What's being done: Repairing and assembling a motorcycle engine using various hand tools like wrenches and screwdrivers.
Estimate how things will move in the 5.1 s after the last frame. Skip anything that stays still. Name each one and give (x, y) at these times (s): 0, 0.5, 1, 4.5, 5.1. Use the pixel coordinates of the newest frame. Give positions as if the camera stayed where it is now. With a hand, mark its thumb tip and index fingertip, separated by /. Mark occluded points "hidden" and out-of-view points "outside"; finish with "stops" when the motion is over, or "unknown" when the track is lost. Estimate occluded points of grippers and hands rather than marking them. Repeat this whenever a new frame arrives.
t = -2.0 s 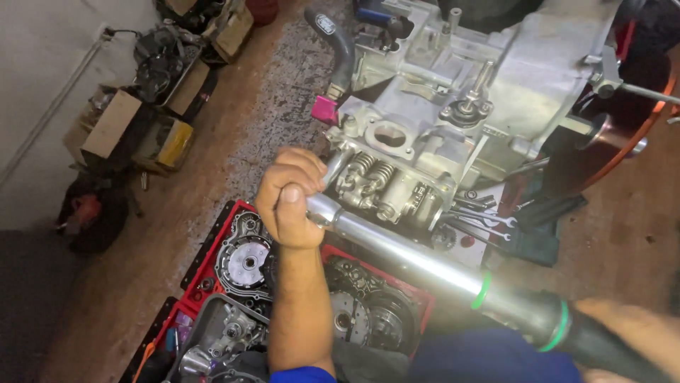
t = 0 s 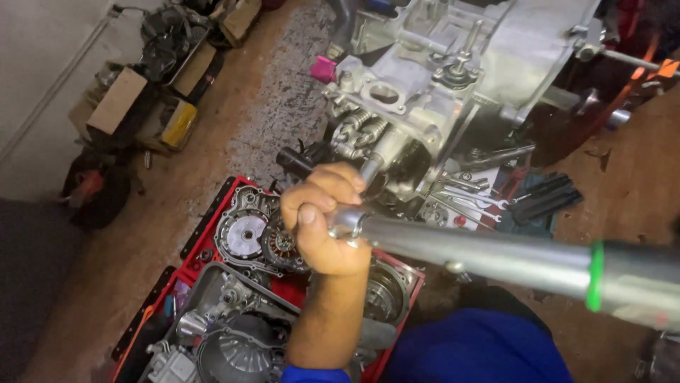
torque wrench with green rings: (552, 268) (534, 217) (473, 325) (454, 328) (461, 337)
left hand: (306, 209)/(328, 214) (296, 204)/(323, 203) (317, 221)/(336, 227) (306, 234)/(322, 235) (309, 242)/(325, 239)

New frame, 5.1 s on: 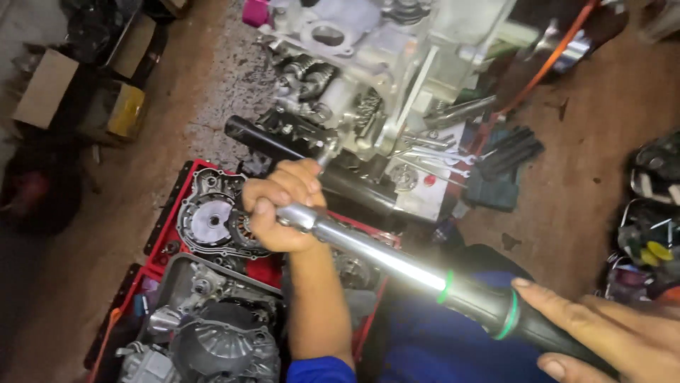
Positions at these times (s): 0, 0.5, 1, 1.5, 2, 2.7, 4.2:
torque wrench with green rings: (438, 284) (464, 271) (435, 270) (341, 328) (316, 324) (332, 291) (332, 291)
grey cloth rag: hidden outside outside outside outside outside (331, 328)
left hand: (272, 204)/(289, 200) (320, 298)/(332, 276) (344, 368)/(328, 370) outside outside outside/(354, 370) (323, 349)/(299, 367)

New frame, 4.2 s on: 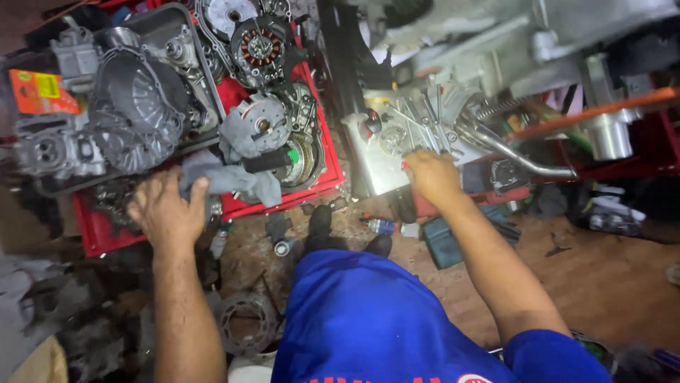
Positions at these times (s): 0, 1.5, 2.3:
grey cloth rag: (228, 179) (207, 180) (207, 180)
small dark bottle with red label: (369, 126) (387, 166) (391, 178)
left hand: (207, 183)/(177, 175) (393, 178)/(391, 147) (397, 193)/(396, 164)
right hand: (407, 170)/(410, 165) (406, 168)/(414, 151) (399, 175)/(412, 177)

